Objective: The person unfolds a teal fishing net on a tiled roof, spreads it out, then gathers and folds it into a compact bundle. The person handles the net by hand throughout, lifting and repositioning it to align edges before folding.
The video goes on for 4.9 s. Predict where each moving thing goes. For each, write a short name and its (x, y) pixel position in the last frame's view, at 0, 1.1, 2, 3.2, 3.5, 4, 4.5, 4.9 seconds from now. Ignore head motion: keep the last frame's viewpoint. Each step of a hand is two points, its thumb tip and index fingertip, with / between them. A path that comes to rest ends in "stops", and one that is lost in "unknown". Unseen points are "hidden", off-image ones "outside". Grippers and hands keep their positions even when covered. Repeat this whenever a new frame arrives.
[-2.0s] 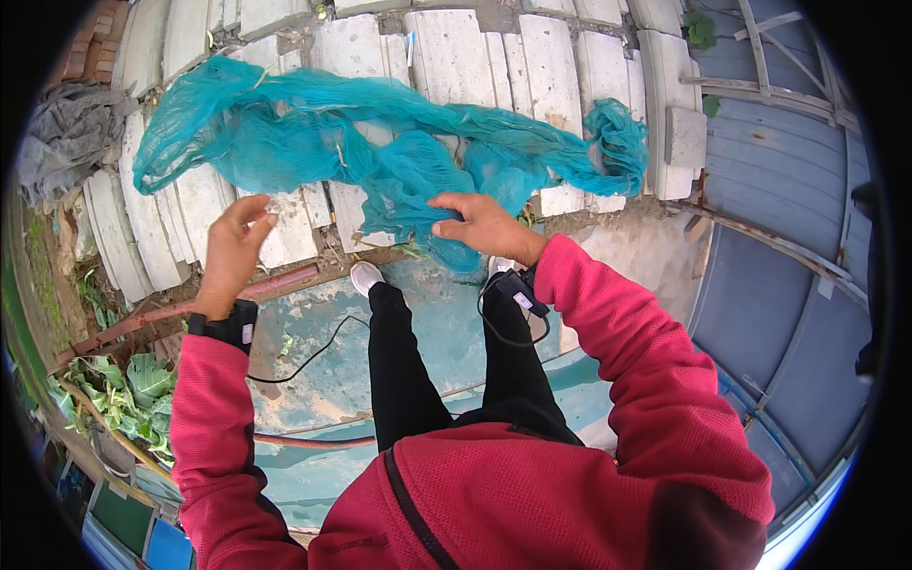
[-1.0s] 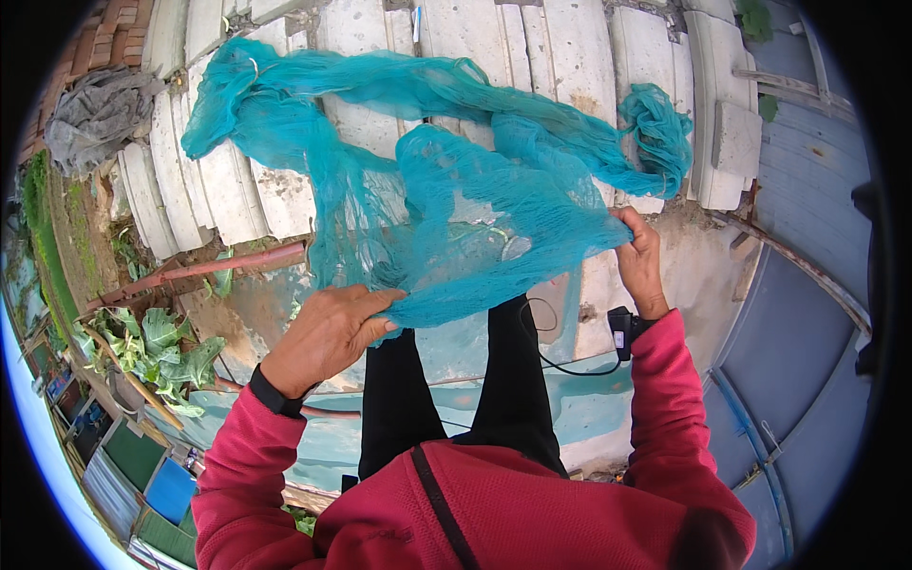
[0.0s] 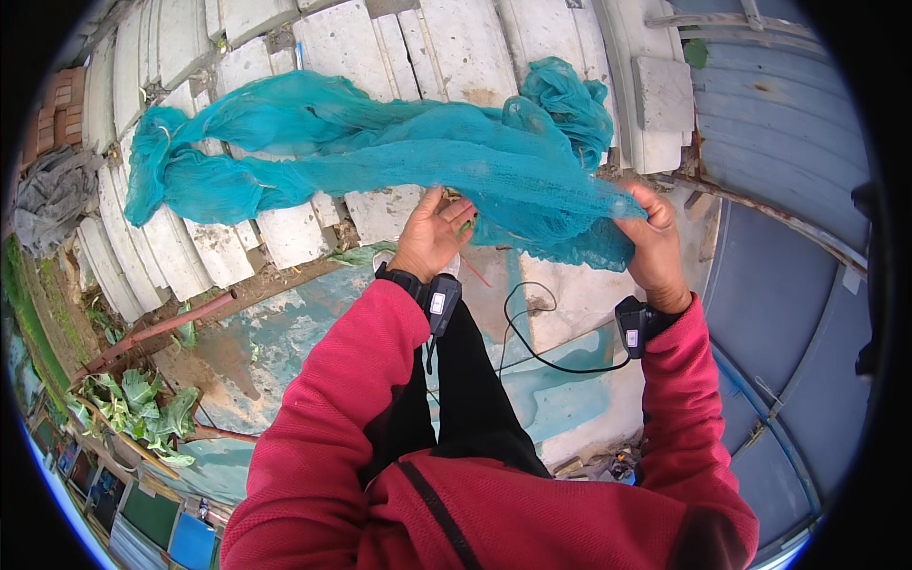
teal fishing net: (406, 154) (390, 150) (335, 157) (405, 157) (388, 192) (554, 123) (615, 163) (556, 269)
left hand: (438, 186)/(458, 193) (388, 219)/(422, 200) (120, 178)/(145, 150) (241, 546)/(241, 531) (260, 559)/(268, 550) (315, 489)/(293, 476) (648, 299)/(623, 252) (723, 238)/(702, 202)
right hand: (613, 211)/(603, 194) (424, 244)/(435, 216) (492, 158)/(492, 152) (570, 151)/(584, 128) (563, 168)/(573, 147) (742, 118)/(740, 117) (839, 155)/(838, 148) (784, 246)/(774, 231)

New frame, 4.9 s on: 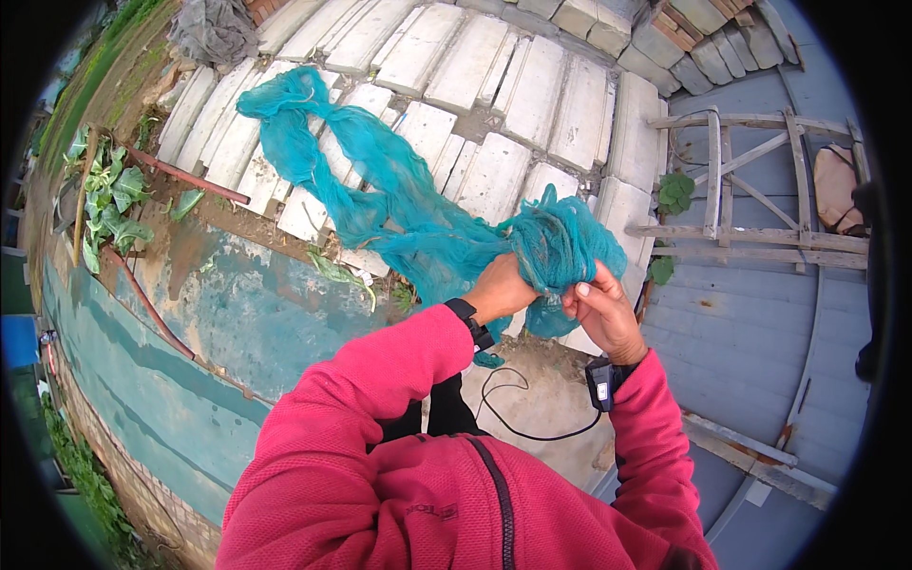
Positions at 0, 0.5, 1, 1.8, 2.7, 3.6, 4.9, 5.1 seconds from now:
teal fishing net: (420, 221) (421, 227) (461, 245) (461, 252) (494, 269) (513, 273) (531, 255) (548, 255)
left hand: (546, 290)/(539, 267) (503, 319)/(512, 296) (500, 340)/(515, 314) (525, 279)/(535, 270) (565, 333)/(570, 323) (563, 359)/(568, 349) (578, 265)/(580, 263) (556, 281)/(560, 270)
right hand: (584, 283)/(576, 270) (549, 267)/(530, 272) (699, 192)/(693, 176) (588, 284)/(576, 275) (572, 301)/(555, 295) (638, 246)/(635, 238) (640, 352)/(626, 340) (627, 322)/(612, 309)

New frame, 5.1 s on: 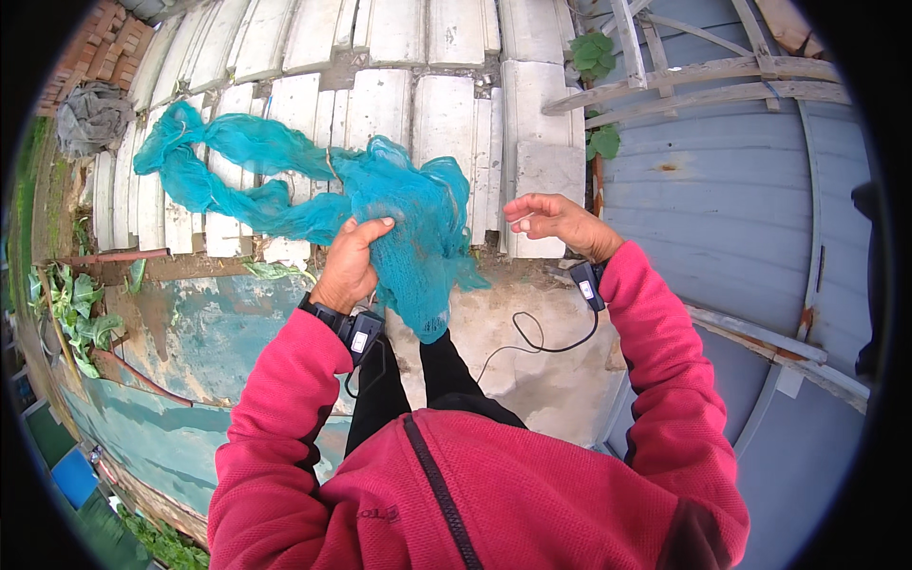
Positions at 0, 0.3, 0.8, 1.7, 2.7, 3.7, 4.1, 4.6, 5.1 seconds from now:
teal fishing net: (370, 192) (343, 204) (346, 206) (338, 184) (377, 186) (341, 217) (381, 203) (450, 232) (460, 242)
left hand: (391, 219)/(399, 202) (364, 233)/(370, 212) (318, 172)/(325, 164) (301, 151)/(316, 143) (359, 160)/(362, 161) (580, 249)/(537, 207) (484, 258)/(481, 210) (436, 260)/(433, 217) (450, 276)/(448, 238)
right hand: (519, 232)/(503, 218) (434, 264)/(422, 235) (469, 284)/(458, 276) (456, 215)/(441, 203) (563, 175)/(561, 167) (546, 274)/(546, 233) (694, 281)/(686, 270) (783, 326)/(779, 305) (830, 392)/(834, 370)

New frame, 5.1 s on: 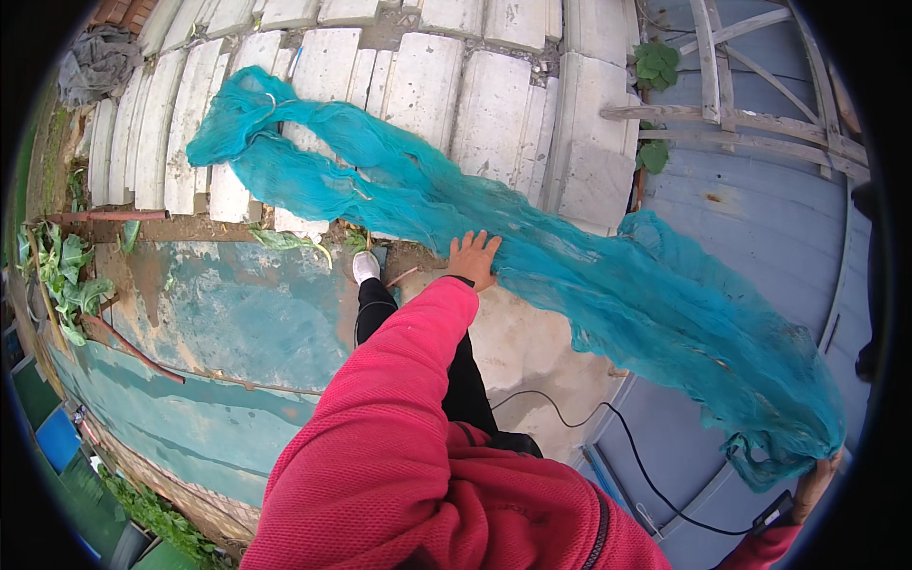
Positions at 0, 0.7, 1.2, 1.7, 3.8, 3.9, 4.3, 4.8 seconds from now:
teal fishing net: (520, 249) (500, 245) (525, 274) (496, 270) (354, 107) (295, 111) (230, 136) (203, 74)
left hand: (492, 278)/(496, 236) (400, 251)/(411, 239) (437, 197)/(460, 169) (410, 195)/(425, 192) (381, 316)/(386, 302) (366, 294)/(364, 284) (207, 219)/(214, 212) unknown
right hand: (822, 451)/(828, 433) (797, 466)/(804, 453) (773, 534)/(784, 521) (766, 508)/(773, 496) unknown

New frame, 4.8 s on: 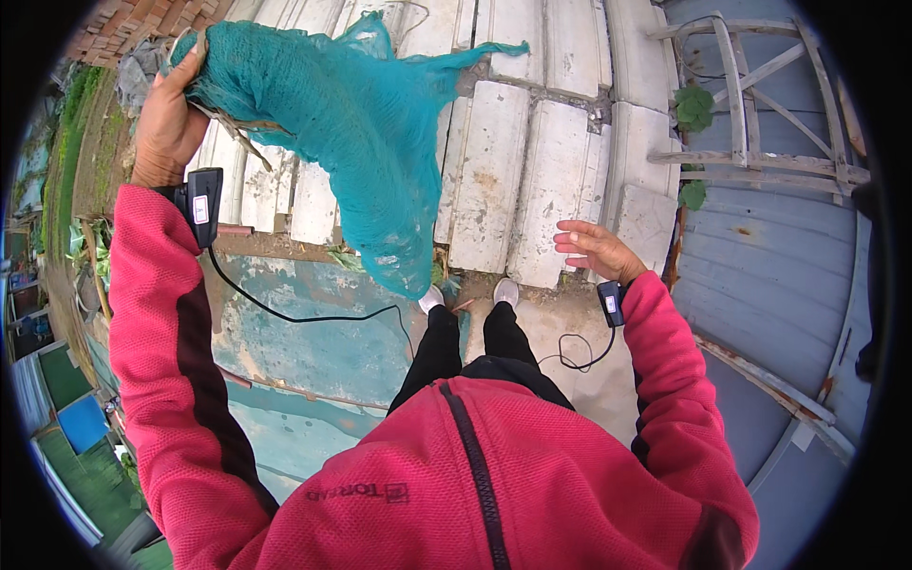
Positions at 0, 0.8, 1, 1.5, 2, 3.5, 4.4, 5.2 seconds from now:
teal fishing net: (363, 121) (334, 100) (360, 53) (329, 68) (288, 69) (335, 92) (398, 79) (413, 166)
right hand: (571, 234)/(560, 227) (490, 145)/(467, 135) (651, 51)/(610, 30) (585, 112)/(559, 93) (432, 88)/(411, 92) (602, 34)/(583, 22) (756, 43)/(740, 34) unknown

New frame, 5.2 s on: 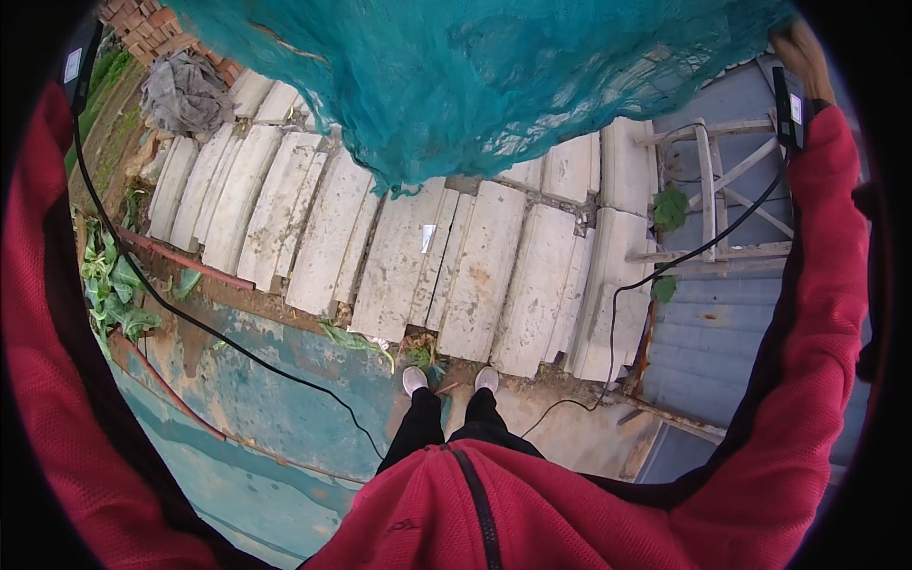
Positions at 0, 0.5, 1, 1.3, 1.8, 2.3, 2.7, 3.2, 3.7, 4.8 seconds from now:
teal fishing net: (448, 265) (442, 295) (442, 308) (438, 244) (438, 244) (433, 258) (438, 259) (443, 262) (447, 251) (446, 251)

